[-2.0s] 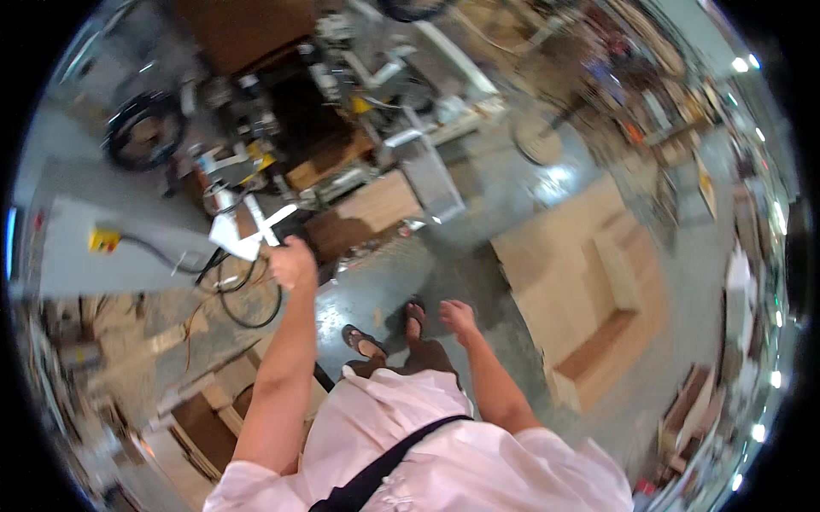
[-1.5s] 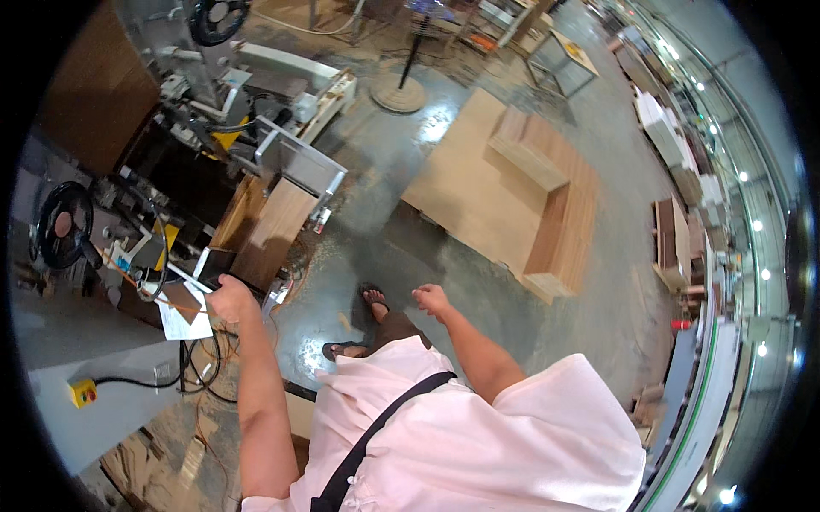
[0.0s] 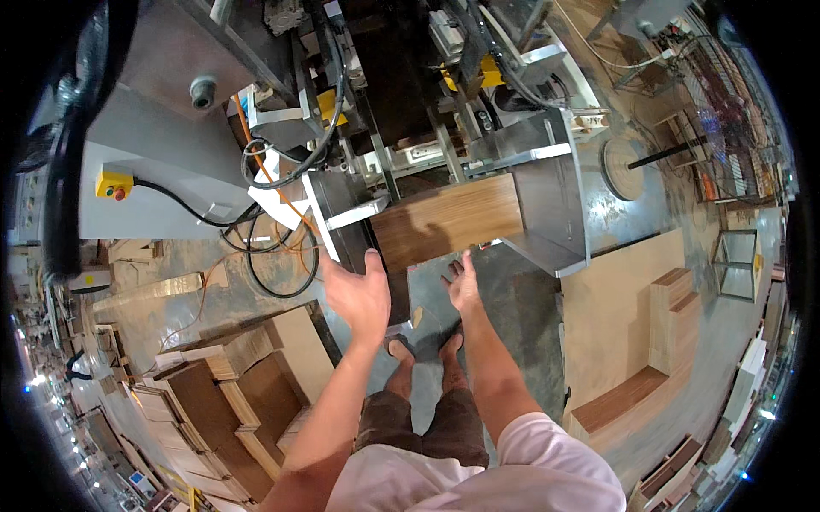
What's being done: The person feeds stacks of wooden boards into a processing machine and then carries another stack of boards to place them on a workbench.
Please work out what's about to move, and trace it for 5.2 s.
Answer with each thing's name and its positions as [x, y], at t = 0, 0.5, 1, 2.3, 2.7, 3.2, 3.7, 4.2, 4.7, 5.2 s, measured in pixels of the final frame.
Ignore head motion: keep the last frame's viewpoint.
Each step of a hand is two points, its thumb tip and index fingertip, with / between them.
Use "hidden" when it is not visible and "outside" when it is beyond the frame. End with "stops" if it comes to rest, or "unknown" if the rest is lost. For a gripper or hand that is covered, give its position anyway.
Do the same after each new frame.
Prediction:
stack of drilled woodgrain boards: [448, 220] [441, 223] [463, 258] outside outside outside [665, 429] [700, 382] [736, 299] [735, 299]
left hand: [365, 256]/[340, 252] [371, 260]/[334, 253] [324, 260]/[323, 248] outside/[241, 487] outside/[254, 501] outside/[320, 438] [491, 411]/[507, 357] [628, 303]/[619, 297] [711, 235]/[696, 239] [730, 246]/[715, 248]
right hand: [466, 254]/[460, 258] [474, 236]/[468, 224] [522, 260]/[500, 231] [485, 416]/[403, 365] [518, 443]/[442, 382] [582, 418]/[551, 360] [647, 452]/[652, 393] [698, 407]/[685, 382] [715, 370]/[691, 353] [709, 368]/[693, 351]

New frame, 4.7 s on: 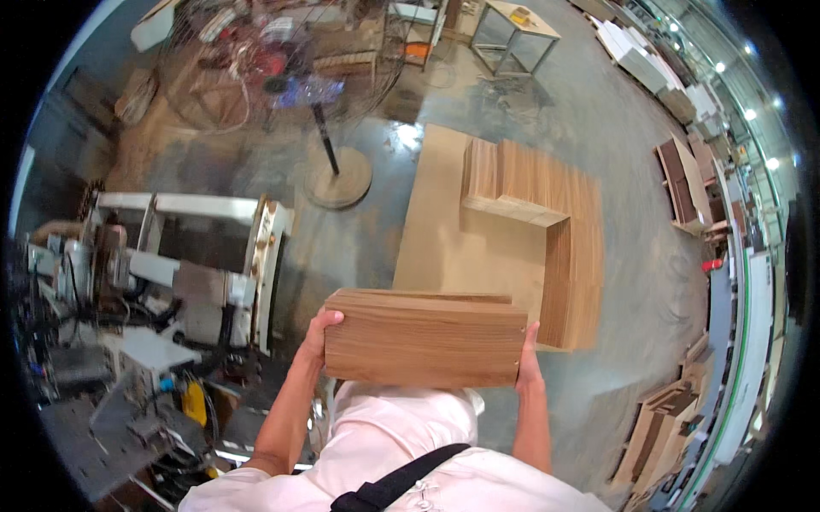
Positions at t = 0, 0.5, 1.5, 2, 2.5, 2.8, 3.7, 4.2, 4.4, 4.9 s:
stack of drilled woodgrain boards: [425, 340] [467, 241] [469, 176] [473, 179] [474, 171] stops
left hand: [338, 320]/[354, 301] [423, 166]/[422, 181] [496, 142]/[486, 150] [498, 151]/[493, 153] [499, 145]/[489, 150] [496, 145]/[486, 149] [480, 121]/[476, 141] [494, 135]/[483, 143] [495, 139]/[483, 145] [495, 142]/[485, 146]
right hand: [538, 323]/[500, 324] [559, 260]/[527, 263] [502, 214]/[486, 216] [495, 221]/[477, 222] [496, 199]/[483, 203] [496, 200]/[481, 204] [481, 218]/[480, 208] [501, 202]/[487, 210] [505, 195]/[489, 207] [499, 203]/[484, 212]

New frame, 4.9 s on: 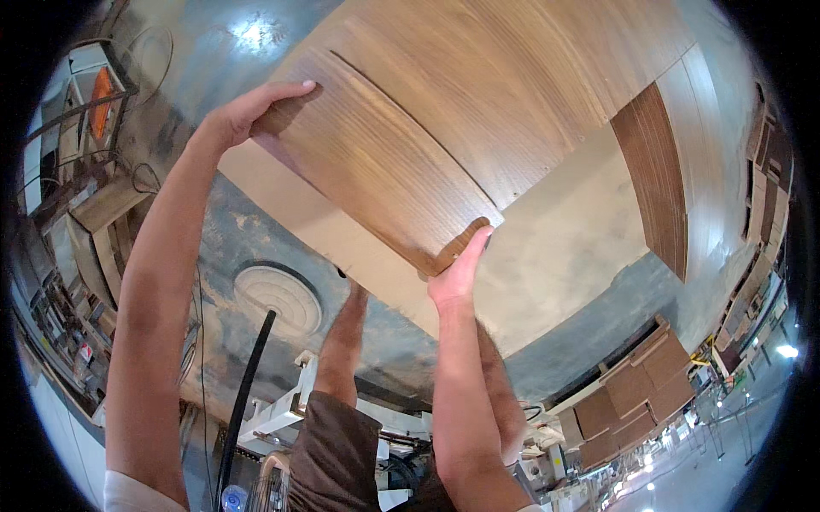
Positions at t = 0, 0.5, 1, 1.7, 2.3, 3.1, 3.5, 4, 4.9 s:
stack of drilled woodgrain boards: [378, 164] [376, 171] [347, 252] [337, 197] [345, 190] [344, 194] [348, 203] stops
left hand: [311, 83]/[310, 101] [308, 98]/[288, 75] [271, 215]/[249, 193] [306, 153]/[292, 144] [317, 135]/[316, 122] [311, 133]/[315, 120] [286, 159]/[278, 154] [327, 209]/[341, 204] [394, 363]/[388, 353]
right hand: [494, 229]/[470, 220] [465, 238]/[466, 240] [441, 312]/[446, 308] [397, 240]/[408, 244] [414, 221]/[427, 216] [416, 222]/[428, 216] [416, 279]/[424, 268] [388, 359]/[401, 312] [535, 443]/[529, 430]

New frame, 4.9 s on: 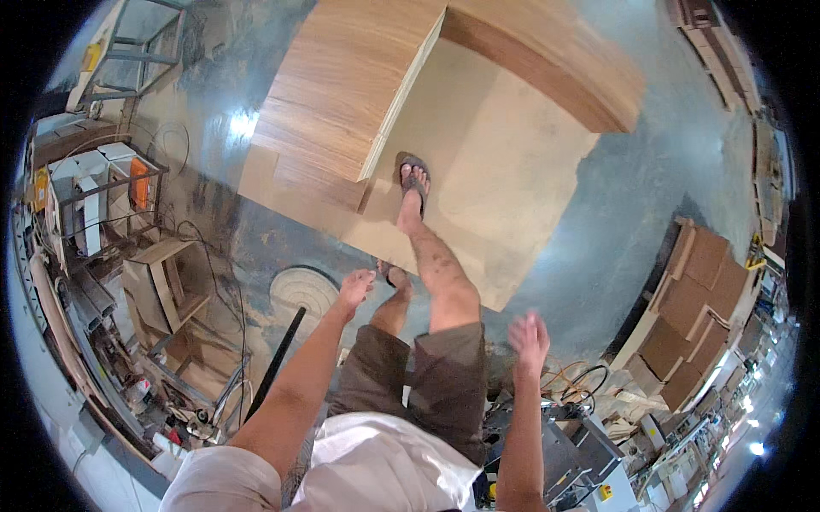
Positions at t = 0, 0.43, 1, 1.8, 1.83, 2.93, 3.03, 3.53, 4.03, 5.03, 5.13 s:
left hand: [372, 272]/[372, 273] [353, 297]/[350, 290] [469, 311]/[457, 313] [514, 330]/[498, 320] [518, 331]/[502, 320] [690, 330]/[680, 325] [690, 352]/[680, 348] [712, 389]/[699, 399] [700, 305]/[698, 297] [668, 349]/[666, 337] [669, 349]/[666, 336]
right hand: [530, 318]/[525, 313] [484, 428]/[481, 425] [536, 428]/[532, 421] [580, 421]/[577, 416] [583, 421]/[581, 416] [624, 396]/[616, 393] [661, 408]/[656, 406] [678, 395]/[669, 397] [632, 365]/[629, 356] [611, 356]/[605, 346] [611, 354]/[606, 340]

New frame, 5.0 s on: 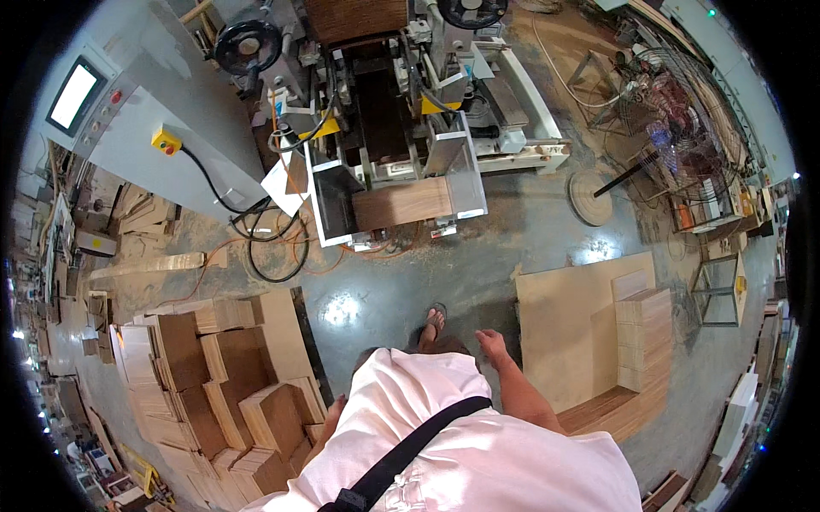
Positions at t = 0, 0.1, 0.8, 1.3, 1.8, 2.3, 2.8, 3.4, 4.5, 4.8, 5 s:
left hand: [340, 389]/[345, 392] [340, 390]/[344, 393] [299, 208]/[301, 211] [329, 202]/[308, 197] [324, 199]/[307, 196] [313, 196]/[299, 199] [316, 204]/[303, 209] [319, 214]/[310, 216] [352, 374]/[355, 380] [345, 425]/[353, 430] [325, 425]/[335, 426]
right hand: [477, 332]/[480, 332] [486, 334]/[488, 336] [444, 349]/[446, 350] [421, 398]/[421, 401] [475, 343]/[475, 344] [473, 365]/[470, 369] [489, 354]/[485, 357] [488, 356]/[485, 357] [497, 303]/[497, 302] [432, 302]/[437, 296] [387, 329]/[393, 323]

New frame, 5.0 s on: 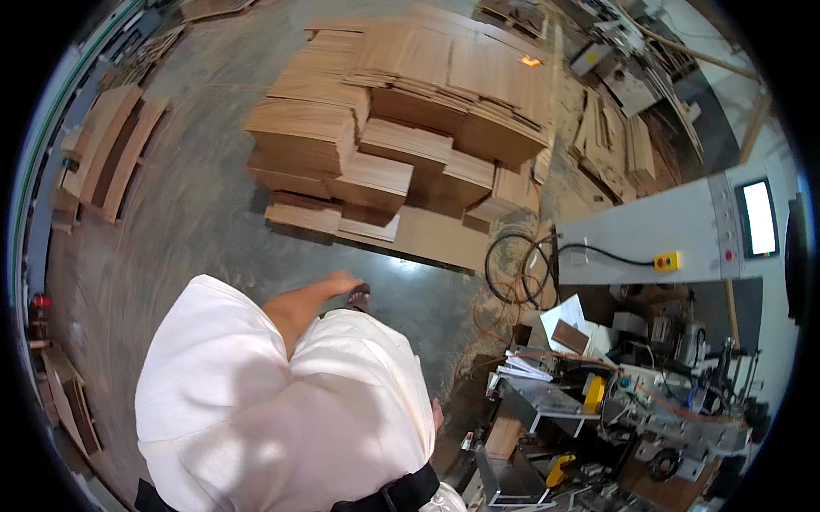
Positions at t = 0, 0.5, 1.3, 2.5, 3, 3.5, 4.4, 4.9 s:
small stack of wooden boards: [304, 212] [304, 212] [304, 212] [304, 212] [303, 226] [305, 227] [288, 224] [300, 235]
small stack of wooden boards: [369, 227] [369, 227] [369, 227] [369, 227] [369, 227] [368, 233] [347, 237] [308, 224]
left hand: [361, 282]/[352, 285] [326, 245]/[322, 254] [295, 222]/[296, 232] [287, 212]/[268, 215] [278, 199]/[270, 200] [281, 202]/[273, 202] [281, 202]/[269, 204] [275, 197]/[272, 202]
right hand: [436, 400]/[433, 399] [446, 334]/[441, 337] [445, 225]/[444, 233] [387, 249]/[390, 254] [393, 231]/[408, 235] [396, 229]/[399, 241] [382, 243]/[384, 251] [334, 220]/[344, 220]

